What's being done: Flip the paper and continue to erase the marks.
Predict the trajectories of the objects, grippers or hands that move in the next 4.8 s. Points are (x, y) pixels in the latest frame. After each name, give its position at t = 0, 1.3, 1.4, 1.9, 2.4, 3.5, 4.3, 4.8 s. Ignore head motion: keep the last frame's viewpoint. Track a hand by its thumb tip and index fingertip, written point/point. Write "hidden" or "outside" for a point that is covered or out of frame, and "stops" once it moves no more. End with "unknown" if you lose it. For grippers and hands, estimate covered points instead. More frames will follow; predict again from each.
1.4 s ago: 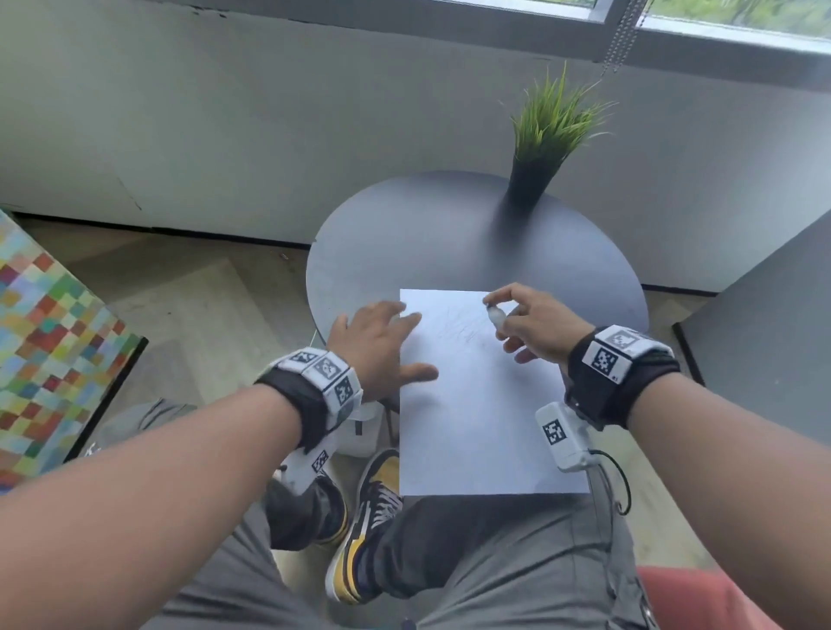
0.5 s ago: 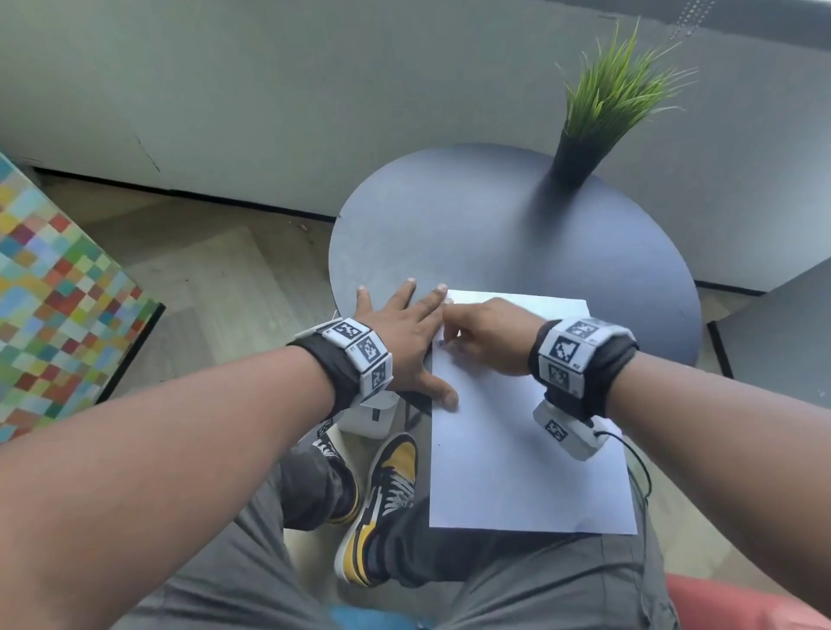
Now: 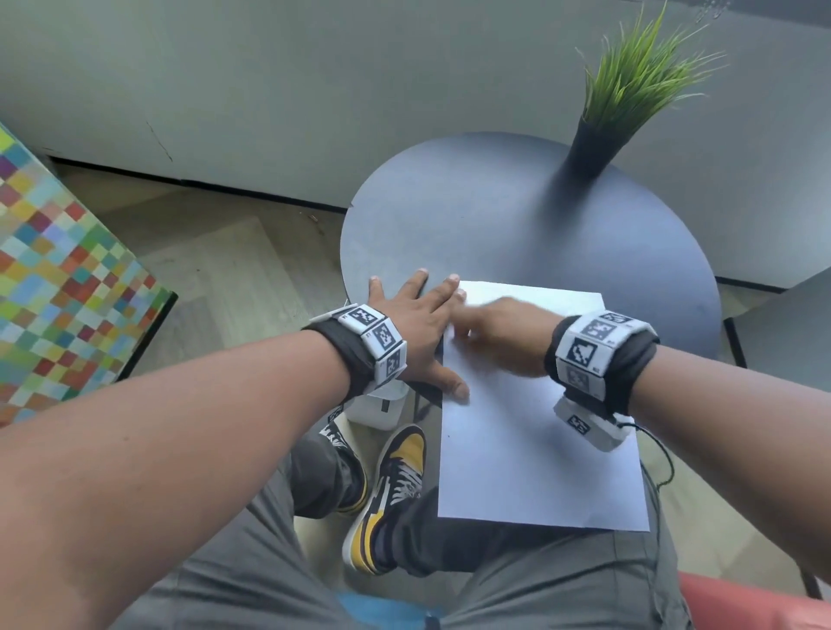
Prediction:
white sheet of paper: (538, 400) (537, 398) (537, 397) (539, 392) (555, 351) (558, 351) (560, 354) (560, 366)
small white eraser: hidden hidden (495, 304) (509, 306) (487, 322) (473, 318) (495, 316) (509, 314)
left hand: (474, 393)/(462, 290) (476, 399)/(470, 295) (476, 397)/(469, 295) (485, 392)/(453, 300) (460, 380)/(470, 294) (455, 387)/(470, 293) (453, 389)/(471, 292) (444, 379)/(472, 294)
right hand: (465, 341)/(461, 337) (473, 334)/(478, 316) (496, 302)/(510, 298) (508, 303)/(522, 304) (484, 317)/(494, 311) (468, 318)/(475, 316) (465, 352)/(468, 345) (510, 314)/(525, 314)

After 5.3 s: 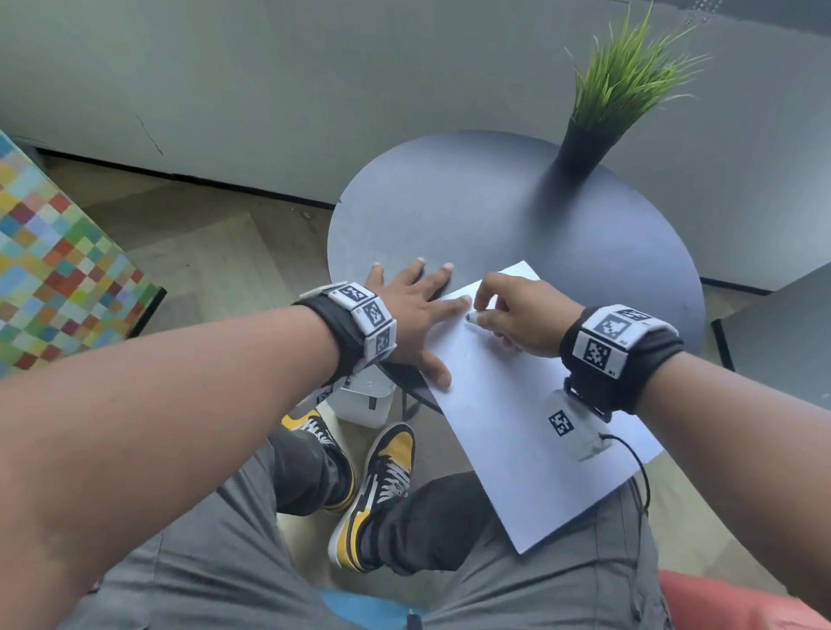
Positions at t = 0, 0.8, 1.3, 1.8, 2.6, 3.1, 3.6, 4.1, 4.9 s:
white sheet of paper: (532, 403) (520, 400) (520, 399) (522, 400) (523, 392) (520, 398) (523, 405) (513, 408) (515, 408)
small white eraser: (474, 317) (449, 338) (472, 318) (454, 353) (448, 373) (480, 326) (490, 314) (460, 347) (485, 319)
left hand: (457, 384)/(468, 294) (445, 382)/(471, 286) (442, 388)/(471, 285) (440, 392)/(472, 286) (442, 391)/(469, 285) (440, 391)/(470, 285) (468, 386)/(473, 289) (452, 395)/(474, 289) (452, 396)/(474, 286)
right hand: (474, 314)/(483, 312) (449, 330)/(456, 324) (470, 319)/(484, 315) (461, 348)/(463, 340) (453, 369)/(464, 363) (478, 322)/(489, 316) (490, 313)/(506, 313) (465, 344)/(469, 334) (487, 319)/(495, 311)

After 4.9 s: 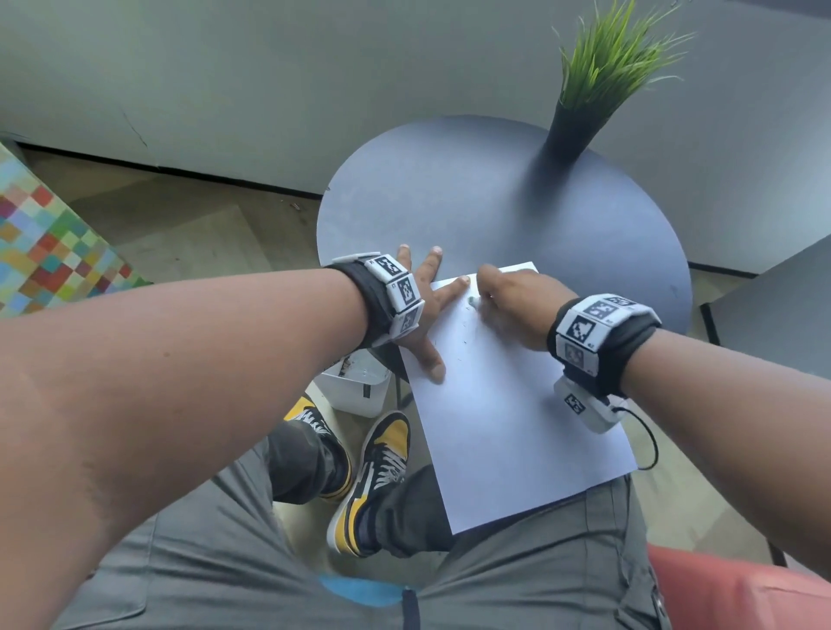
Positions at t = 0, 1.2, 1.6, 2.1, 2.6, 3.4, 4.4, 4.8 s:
small white eraser: (475, 303) (472, 304) (486, 283) (487, 284) (462, 307) (484, 293) (503, 298) (457, 353)
left hand: (445, 379)/(464, 271) (445, 380)/(465, 273) (447, 381)/(465, 270) (451, 381)/(465, 271) (448, 380)/(464, 272) (450, 380)/(464, 271) (444, 365)/(464, 270) (451, 400)/(460, 288)
right hand: (478, 303)/(486, 295) (471, 306)/(480, 298) (485, 285)/(500, 283) (488, 284)/(505, 285) (468, 304)/(482, 305) (485, 292)/(500, 290) (502, 293)/(514, 299) (466, 353)/(473, 343)

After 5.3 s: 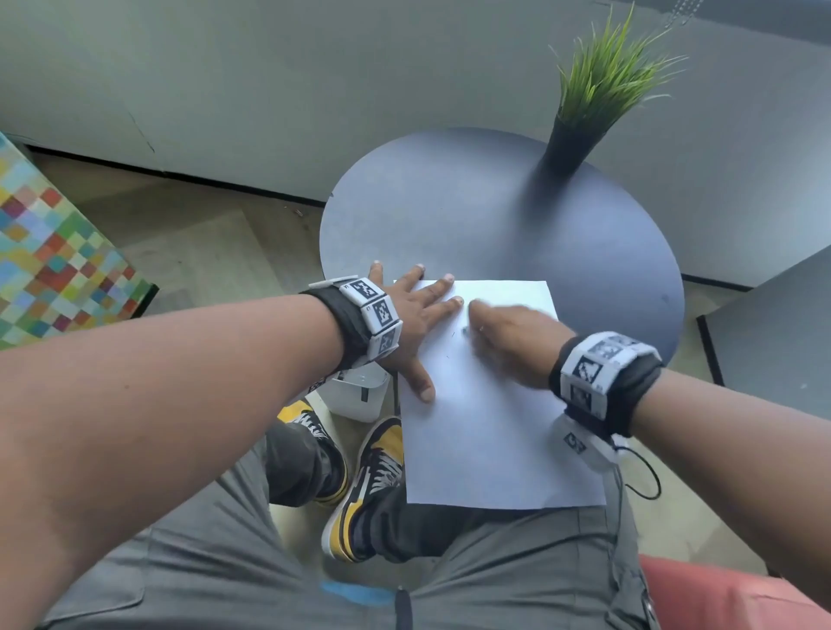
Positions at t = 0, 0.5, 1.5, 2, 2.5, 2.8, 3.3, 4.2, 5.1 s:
white sheet of paper: (490, 387) (486, 383) (481, 394) (477, 391) (468, 390) (465, 387) (463, 386) (468, 385) (471, 386)
small white eraser: (469, 331) (485, 314) (441, 364) (476, 329) (456, 357) (445, 364) (460, 331) (460, 359) (517, 315)
left hand: (434, 398)/(456, 294) (458, 381)/(458, 287) (440, 402)/(459, 297) (437, 399)/(456, 296) (462, 395)/(458, 293) (461, 394)/(457, 293) (462, 395)/(456, 291) (464, 404)/(466, 295) (463, 402)/(466, 297)
right hand: (478, 335)/(486, 332) (489, 313)/(503, 313) (449, 361)/(457, 355) (475, 328)/(493, 327) (459, 355)/(477, 351) (451, 361)/(468, 358) (468, 337)/(472, 330) (471, 361)/(480, 356) (516, 311)/(530, 315)

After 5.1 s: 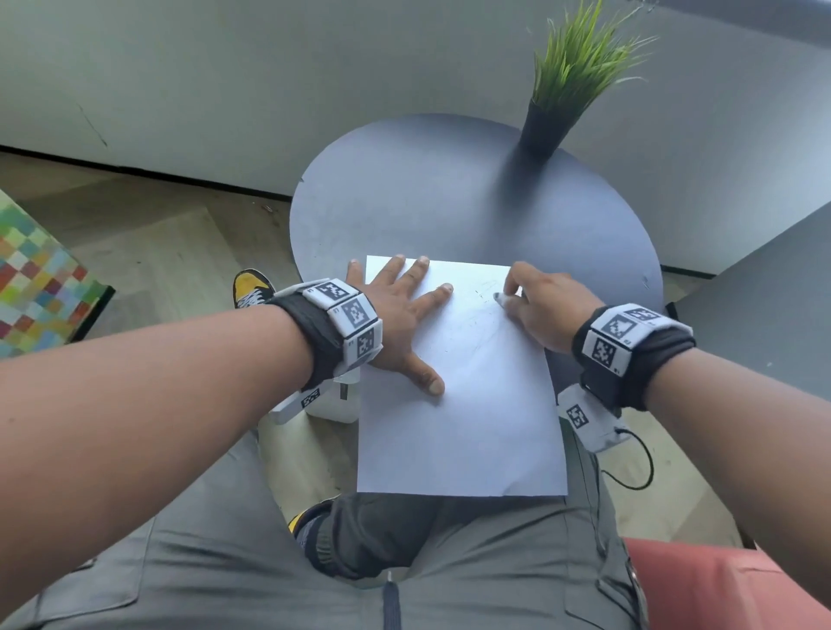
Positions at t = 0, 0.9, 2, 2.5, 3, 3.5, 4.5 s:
white sheet of paper: (457, 373) (469, 394) (474, 394) (476, 393) (473, 394) (469, 395) (460, 386)
small white eraser: (501, 299) hidden hidden hidden hidden hidden (468, 301)
left hand: (450, 389)/(448, 282) (442, 363)/(456, 267) (437, 365)/(460, 260) (436, 365)/(461, 258) (437, 365)/(461, 258) (434, 368)/(460, 260) (421, 362)/(461, 262)
right hand: (500, 294)/(514, 298) (460, 349)/(452, 346) (455, 316)/(456, 314) (476, 291)/(470, 287) (459, 344)/(457, 338) (460, 366)/(451, 358) (470, 301)/(480, 304)

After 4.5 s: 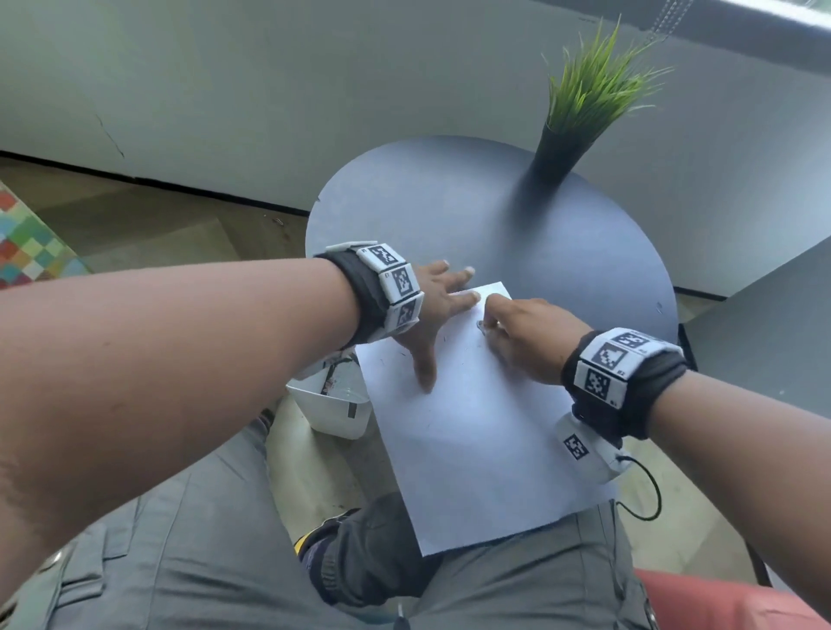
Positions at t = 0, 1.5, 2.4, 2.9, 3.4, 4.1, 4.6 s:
white sheet of paper: (474, 413) (472, 413) (461, 410) (461, 410) (454, 399) stops
small white eraser: (483, 326) hidden hidden hidden (458, 387) (481, 345) (518, 343)
left hand: (435, 388)/(476, 286) (440, 405)/(475, 294) (432, 401)/(482, 298) (427, 397)/(477, 298) (444, 405)/(471, 297) stops
right hand: (485, 326)/(494, 329) (478, 371)/(465, 360) (478, 390)/(470, 380) (496, 335)/(498, 331) (478, 395)/(478, 391) (492, 353)/(496, 350) (483, 404)/(470, 395)

